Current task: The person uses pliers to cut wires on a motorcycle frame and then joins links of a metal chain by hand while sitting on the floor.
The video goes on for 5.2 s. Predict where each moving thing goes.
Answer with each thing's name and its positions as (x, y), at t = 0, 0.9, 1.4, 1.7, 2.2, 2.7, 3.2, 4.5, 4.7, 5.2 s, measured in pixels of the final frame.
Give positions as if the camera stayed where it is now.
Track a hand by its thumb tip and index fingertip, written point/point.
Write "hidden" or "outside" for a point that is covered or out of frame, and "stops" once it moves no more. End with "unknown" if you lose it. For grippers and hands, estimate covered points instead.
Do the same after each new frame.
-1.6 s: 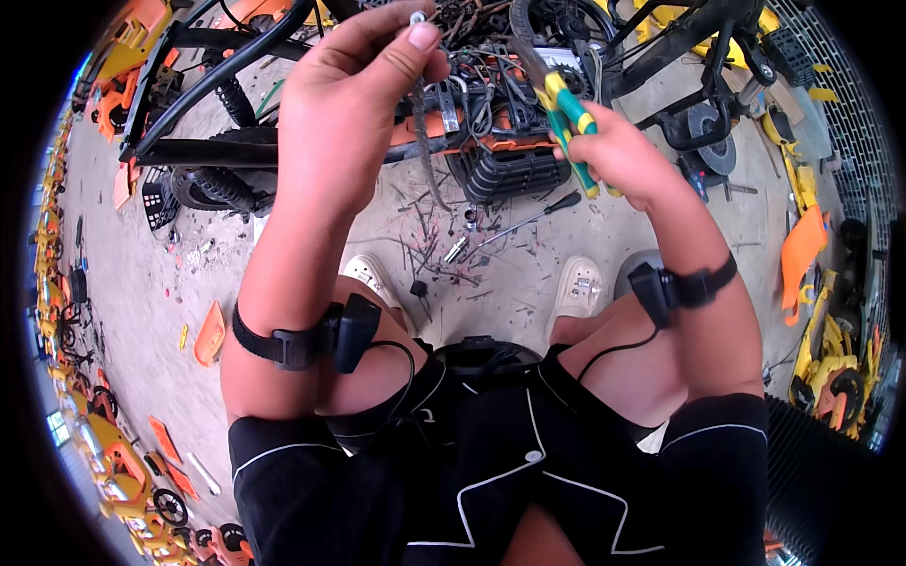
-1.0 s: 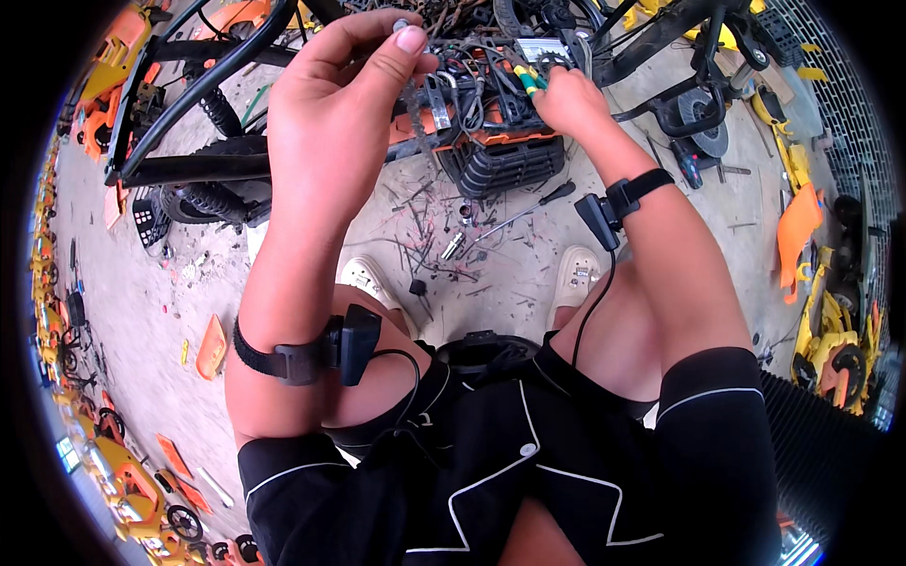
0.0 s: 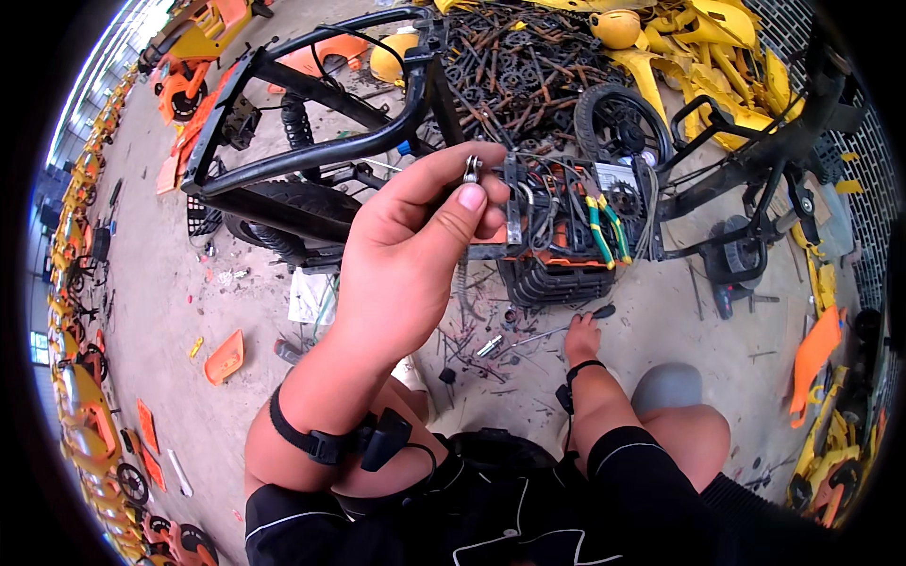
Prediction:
long black-handled screwdriver: (558, 330) (587, 306) (600, 342) (593, 313) (590, 325) (584, 354) (589, 363) (677, 323) (733, 252) (697, 262)
metal roller chain: (467, 233) (441, 234) (491, 273) (510, 280) (522, 267) (499, 307) (519, 250) (535, 229) (597, 267) (624, 311)
left hand: (477, 192)/(491, 151) (431, 157)/(436, 128) (473, 210)/(474, 147) (501, 228)/(499, 163) (525, 228)/(512, 168) (512, 204)/(530, 175) (526, 217)/(557, 214) (490, 181)/(576, 221) (567, 213)/(615, 292) (609, 268)/(598, 354)
right hand: (570, 329)/(578, 318) (618, 314)/(612, 308) (622, 412)/(582, 398) (620, 387)/(596, 366) (616, 398)/(594, 387) (600, 412)/(562, 419) (605, 417)/(580, 451) (658, 404)/(620, 425) (679, 327)/(649, 334) (660, 302)/(626, 286)

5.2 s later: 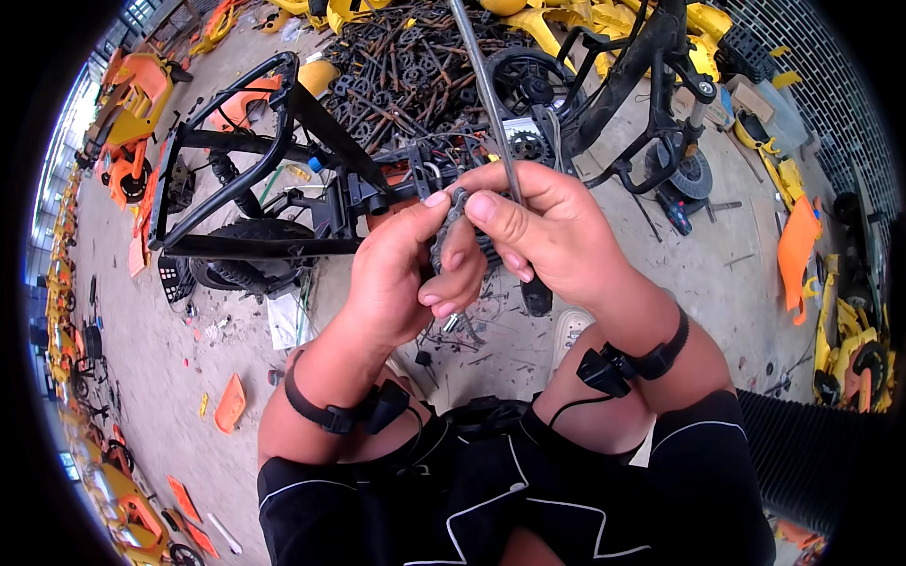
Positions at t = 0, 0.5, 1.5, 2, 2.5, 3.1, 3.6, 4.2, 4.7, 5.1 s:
long black-handled screwdriver: (507, 156) (570, 159) (632, 163) (576, 153) (574, 140) (495, 156) (507, 141) (441, 136) (445, 146) (463, 128)
metal roller chain: (452, 219) (478, 213) (497, 225) (440, 224) (434, 201) (391, 239) (422, 210) stops
left hand: (428, 190)/(443, 262) (470, 224)/(494, 259) (465, 221)/(492, 292) (460, 237)/(472, 227) (447, 208)/(452, 209) (377, 199)/(404, 201) (422, 209)/(419, 203) (425, 215)/(420, 208) stops
right hand: (473, 199)/(453, 200) (489, 208)/(487, 216) (504, 240)/(496, 218) (537, 160)/(520, 150) (530, 138)/(507, 162) (463, 176)/(469, 200) (483, 137)/(481, 170) (417, 135)/(425, 165) (421, 139)/(428, 170) (437, 124)/(439, 159)

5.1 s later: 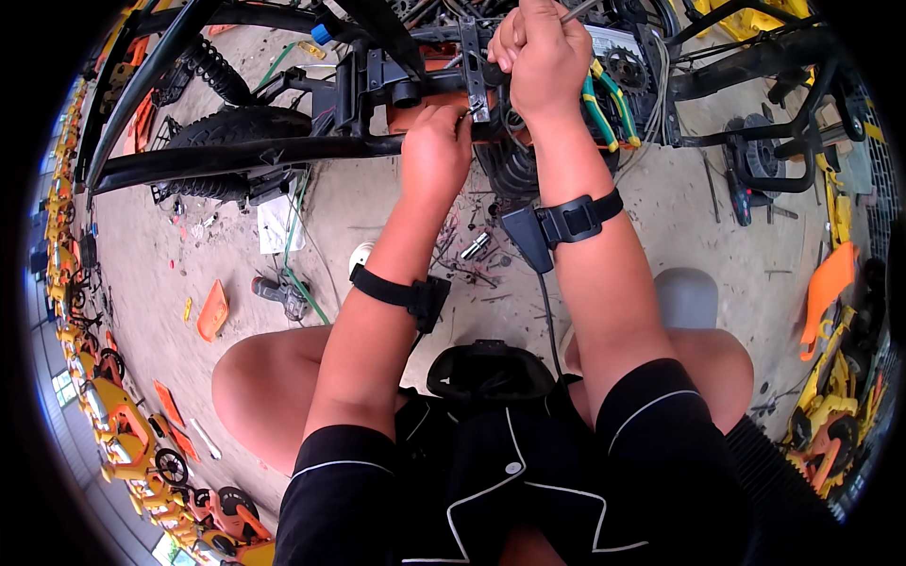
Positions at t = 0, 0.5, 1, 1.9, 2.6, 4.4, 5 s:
long black-handled screwdriver: (572, 16) (534, 31) (534, 35) (566, 24) (546, 29) (604, 40) (611, 173)
metal roller chain: (471, 113) (469, 118) (466, 117) (471, 123) (470, 111) (480, 112) (579, 25)
left hand: (468, 119)/(463, 113) (471, 122)/(465, 115) (469, 124)/(461, 113) (464, 118)/(467, 131) (460, 104)/(472, 116) (473, 99)/(486, 112) (552, 18)/(581, 44)
right hand: outside/(521, 48) (496, 18)/(497, 66) (493, 23)/(491, 66) (530, 6)/(523, 45) (510, 12)/(505, 61) (594, 53)/(598, 63) (640, 88)/(574, 69)

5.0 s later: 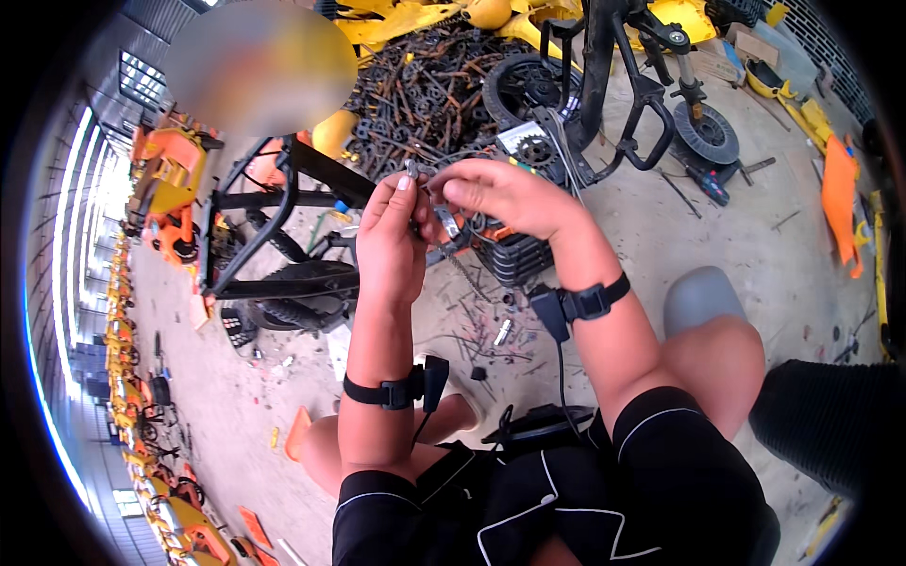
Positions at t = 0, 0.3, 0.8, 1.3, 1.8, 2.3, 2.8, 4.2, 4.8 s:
long black-handled screwdriver: (557, 232) (578, 271) stops
metal roller chain: (415, 177) (386, 193) (381, 231) (385, 188) (425, 203) (435, 225) (439, 233) (432, 216) (437, 203)
left hand: (402, 182)/(422, 182) (372, 208)/(393, 207) (382, 246)/(376, 231) (376, 198)/(389, 192) (425, 221)/(420, 204) (450, 234)/(408, 183) (430, 249)/(417, 191) (426, 231)/(405, 202) (431, 229)/(426, 217)
right hand: (449, 185)/(435, 191) (404, 191)/(394, 182) (402, 219)/(399, 209) (397, 193)/(396, 178) (431, 198)/(426, 194) (448, 218)/(442, 205) (458, 231)/(441, 217) (443, 226)/(435, 209) (444, 211)/(440, 198)

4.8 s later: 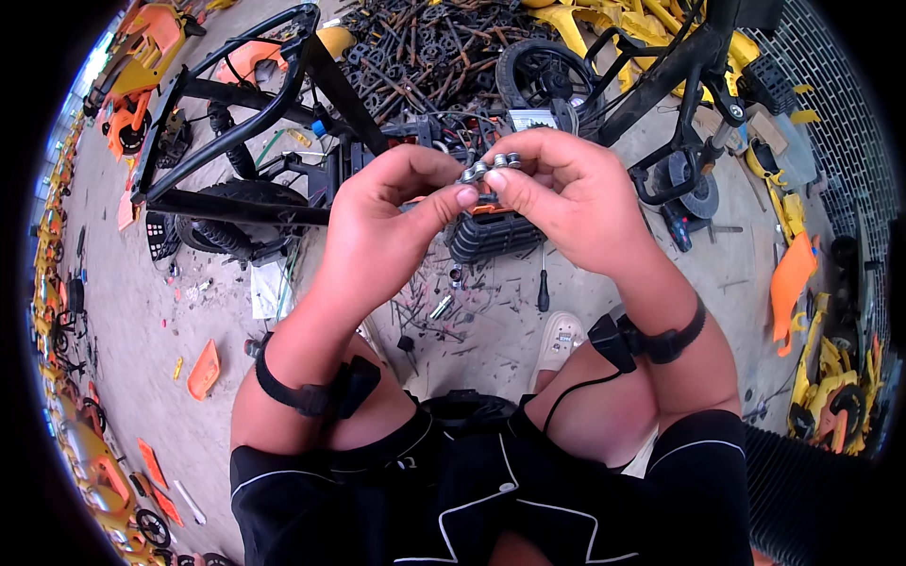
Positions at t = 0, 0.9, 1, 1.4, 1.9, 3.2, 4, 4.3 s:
metal roller chain: (486, 167) (490, 176) (497, 170) (479, 174) (484, 162) (460, 184) (484, 178) (493, 173)
left hand: (468, 194)/(463, 178) (488, 214)/(485, 188) (486, 209)/(483, 187) (469, 190)/(463, 175) (466, 185)/(465, 167) (443, 196)/(429, 152) (461, 195)/(449, 161) (468, 205)/(467, 173)
right hand: (493, 180)/(488, 163) (501, 165)/(497, 152) (508, 160)/(503, 147) (501, 179)/(500, 159) (488, 176)/(476, 155) (468, 202)/(465, 176) (474, 195)/(475, 166) (483, 189)/(484, 160)

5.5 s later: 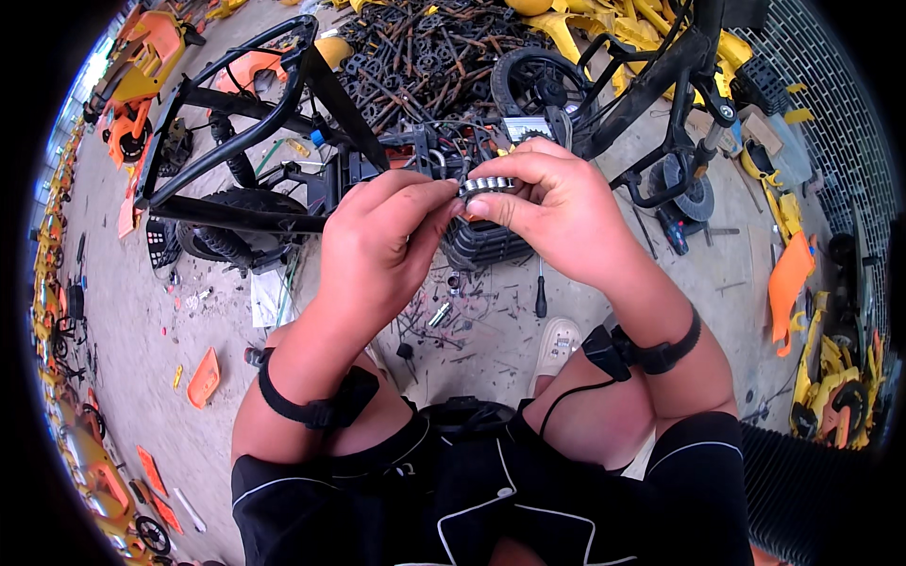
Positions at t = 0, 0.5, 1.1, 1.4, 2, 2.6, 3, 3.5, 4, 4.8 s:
metal roller chain: (480, 185) (474, 182) (463, 193) (457, 196) (441, 210) (462, 181) (460, 176) (455, 168) (457, 170) (470, 162)
left hand: (447, 209)/(450, 189) (455, 212)/(444, 186) (459, 221)/(440, 200) (460, 233)/(439, 215) (461, 243)/(446, 174) (444, 208)/(424, 165) (440, 201)/(423, 166) (430, 183)/(423, 168) (432, 186)/(427, 170) (440, 194)/(444, 151)
right hand: (477, 208)/(479, 182) (493, 195)/(484, 173) (492, 194)/(476, 167) (478, 199)/(463, 167) (461, 218)/(441, 187) (470, 181)/(470, 148) (465, 181)/(471, 146) (470, 172)/(468, 154) (470, 173)/(462, 170) (486, 157)/(483, 158)

